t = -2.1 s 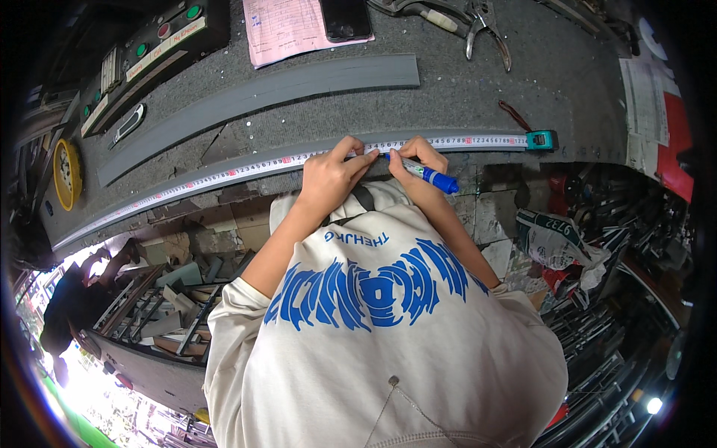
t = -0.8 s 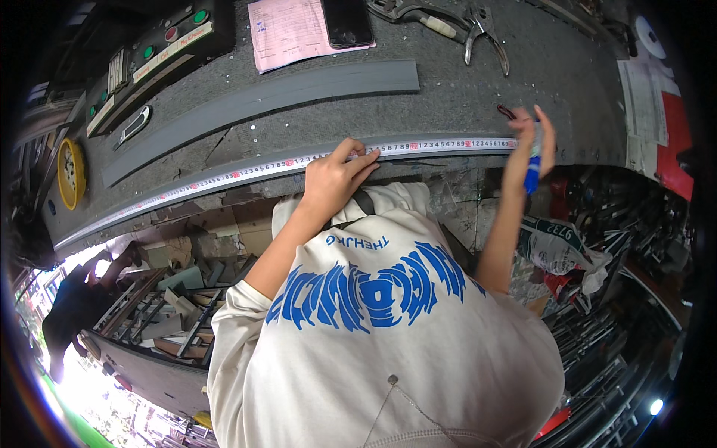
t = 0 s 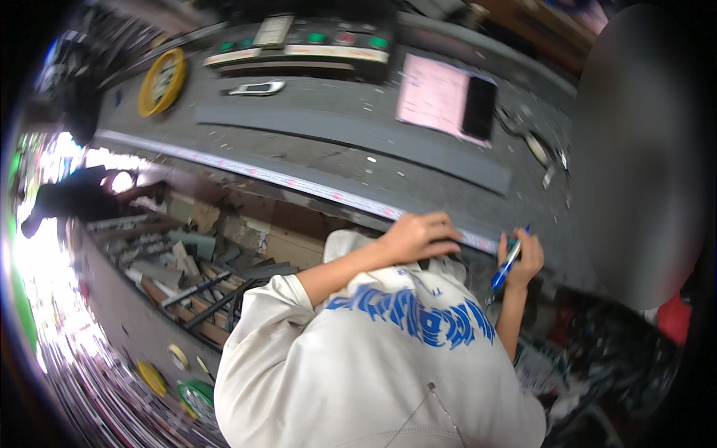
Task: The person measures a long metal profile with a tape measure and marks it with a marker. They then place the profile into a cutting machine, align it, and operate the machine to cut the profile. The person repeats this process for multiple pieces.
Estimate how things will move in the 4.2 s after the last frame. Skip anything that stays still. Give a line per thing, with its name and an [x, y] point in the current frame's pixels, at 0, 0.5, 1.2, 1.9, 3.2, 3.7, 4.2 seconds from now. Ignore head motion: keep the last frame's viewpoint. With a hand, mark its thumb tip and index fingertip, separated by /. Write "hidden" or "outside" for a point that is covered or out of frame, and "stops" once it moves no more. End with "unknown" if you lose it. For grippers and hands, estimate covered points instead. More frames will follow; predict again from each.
teal tape measure: [512, 245] [448, 200] [410, 176] [456, 192] [544, 121] stops
blue marker: [507, 263] [467, 210] [425, 176] [476, 194] [539, 178] [534, 189] [495, 189]
left hand: [455, 248]/[458, 236] [184, 147]/[186, 154] [252, 140]/[264, 148] [308, 162]/[327, 184] [426, 134]/[434, 146] [481, 173]/[478, 163] [453, 176]/[463, 184]
right hand: [507, 234]/[519, 230] [469, 173]/[471, 170] [424, 143]/[428, 142] [477, 161]/[477, 159] [516, 153]/[511, 160] [510, 169]/[497, 185] [460, 175]/[463, 193]

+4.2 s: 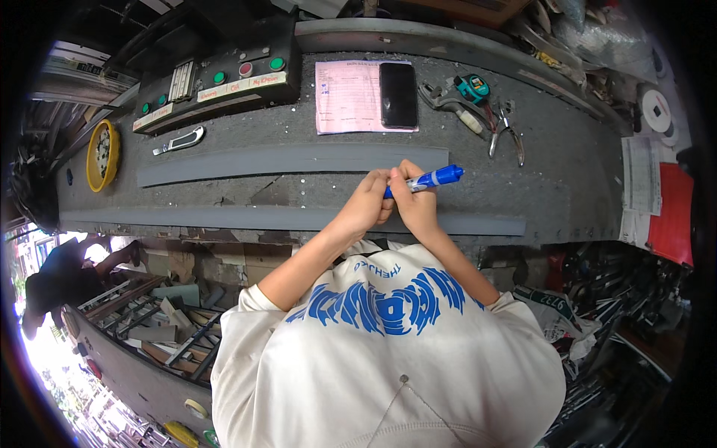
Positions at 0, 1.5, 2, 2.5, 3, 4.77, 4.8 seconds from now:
blue marker: [425, 181] [332, 120] stops
long grey metal profile: [252, 217] [267, 209] [281, 209] [268, 206] [229, 209] [140, 184] [141, 183]
left hand: [385, 174]/[398, 178] [374, 223]/[370, 200] [369, 217]/[368, 198] [374, 214]/[369, 193] [265, 132]/[261, 122] [118, 238]/[115, 235] [116, 232]/[113, 229]
right hand: [389, 174]/[398, 190] [424, 227]/[430, 194] [441, 221]/[441, 199] [437, 218]/[441, 188] [407, 202]/[411, 181] [316, 167]/[325, 166] [316, 173]/[328, 164]

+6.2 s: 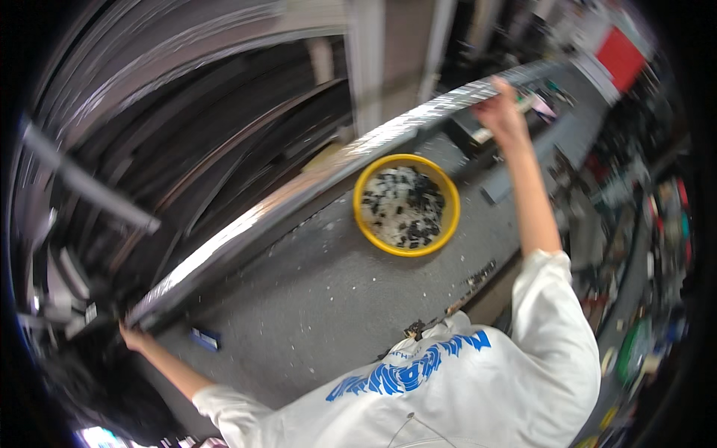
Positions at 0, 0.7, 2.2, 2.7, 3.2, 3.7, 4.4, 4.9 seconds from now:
long grey metal profile: [364, 149] [376, 101] [396, 133] [406, 127] [385, 131] [383, 133] [386, 128] [391, 128]
left hand: [117, 321]/[118, 313] [127, 305]/[122, 309] [139, 294]/[134, 308] [278, 213]/[271, 198] [263, 210]/[257, 209] [290, 194]/[286, 196] [310, 187]/[298, 178] [321, 187]/[301, 175]
right hand: [498, 80]/[485, 78] [419, 80]/[392, 89] [427, 90]/[422, 90] [465, 131]/[469, 120] [471, 141]/[471, 126] [467, 143]/[466, 128] [501, 111]/[499, 108] [513, 104]/[516, 97]

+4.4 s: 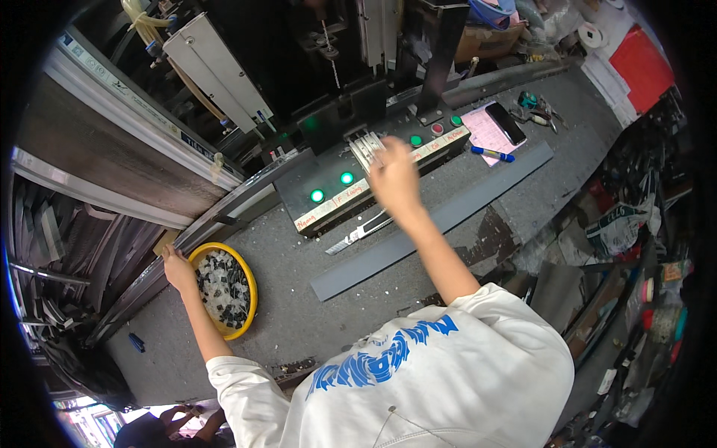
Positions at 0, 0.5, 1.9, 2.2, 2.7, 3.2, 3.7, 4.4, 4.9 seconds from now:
long grey metal profile: [258, 180] [259, 183] [250, 190] [250, 190] [250, 190] [250, 190] [240, 190] [263, 175] [274, 168]
short grey profile offcut: hidden hidden [446, 89] [446, 55] [423, 3] hidden hidden hidden hidden
left hand: [175, 253]/[169, 245] [181, 255]/[167, 244] [240, 296]/[227, 283] [303, 312]/[287, 303] [311, 307]/[294, 303] [285, 274]/[271, 266] [167, 273]/[156, 260] [186, 241]/[180, 237] [200, 232]/[194, 225]
right hand: [376, 164]/[377, 157] [429, 140]/[437, 127] [457, 93]/[445, 79] [462, 72]/[467, 65] [421, 9]/outside [363, 191]/[355, 179] [325, 206]/[319, 193] [332, 213]/[319, 195] unknown

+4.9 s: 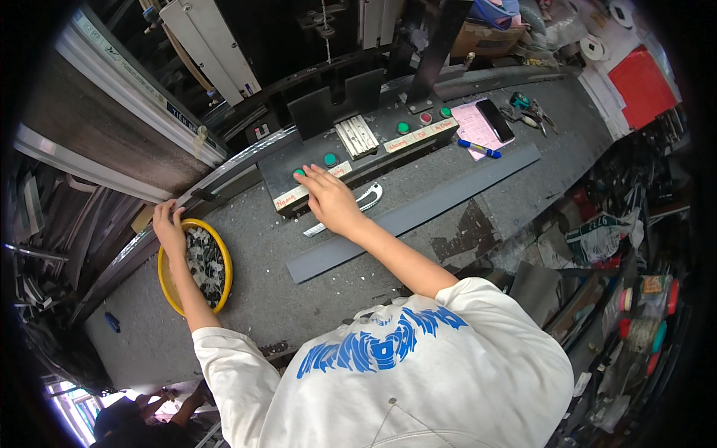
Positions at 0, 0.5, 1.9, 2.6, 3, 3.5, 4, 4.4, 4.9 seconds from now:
left hand: [179, 208]/[173, 201] [194, 197]/[189, 188] [154, 227]/[150, 220] [155, 227]/[151, 219] [162, 192]/[182, 192] [192, 177]/[200, 179] [220, 182]/[205, 178] stops

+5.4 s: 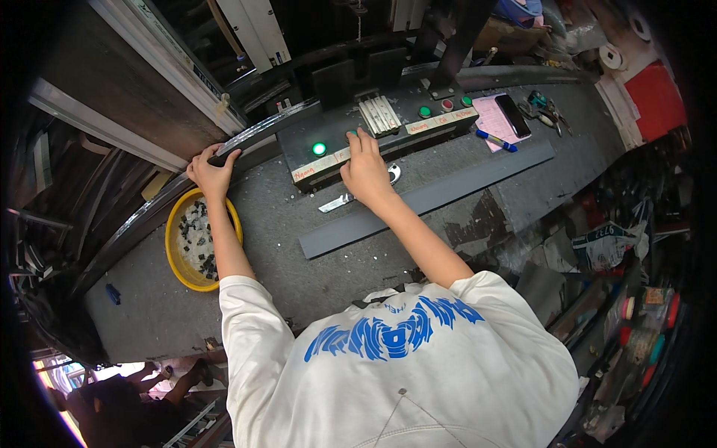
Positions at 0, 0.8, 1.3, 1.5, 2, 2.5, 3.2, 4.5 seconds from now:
long grey metal profile: [269, 123] [253, 131] [252, 131] [251, 131] [248, 135] [212, 161] stops
left hand: [236, 151]/[219, 148] [219, 156]/[212, 159] [219, 154]/[210, 160] [219, 153]/[209, 158] [217, 157]/[205, 157] [308, 251]/[291, 249] [327, 257]/[311, 259] [238, 250]/[228, 244]
right hand: [349, 163]/[353, 133] [440, 118]/[448, 103] [441, 128]/[448, 104] [440, 128]/[448, 105] [449, 122]/[450, 103] [473, 116]/[469, 98] [482, 60]/[474, 57] [341, 154]/[334, 143]

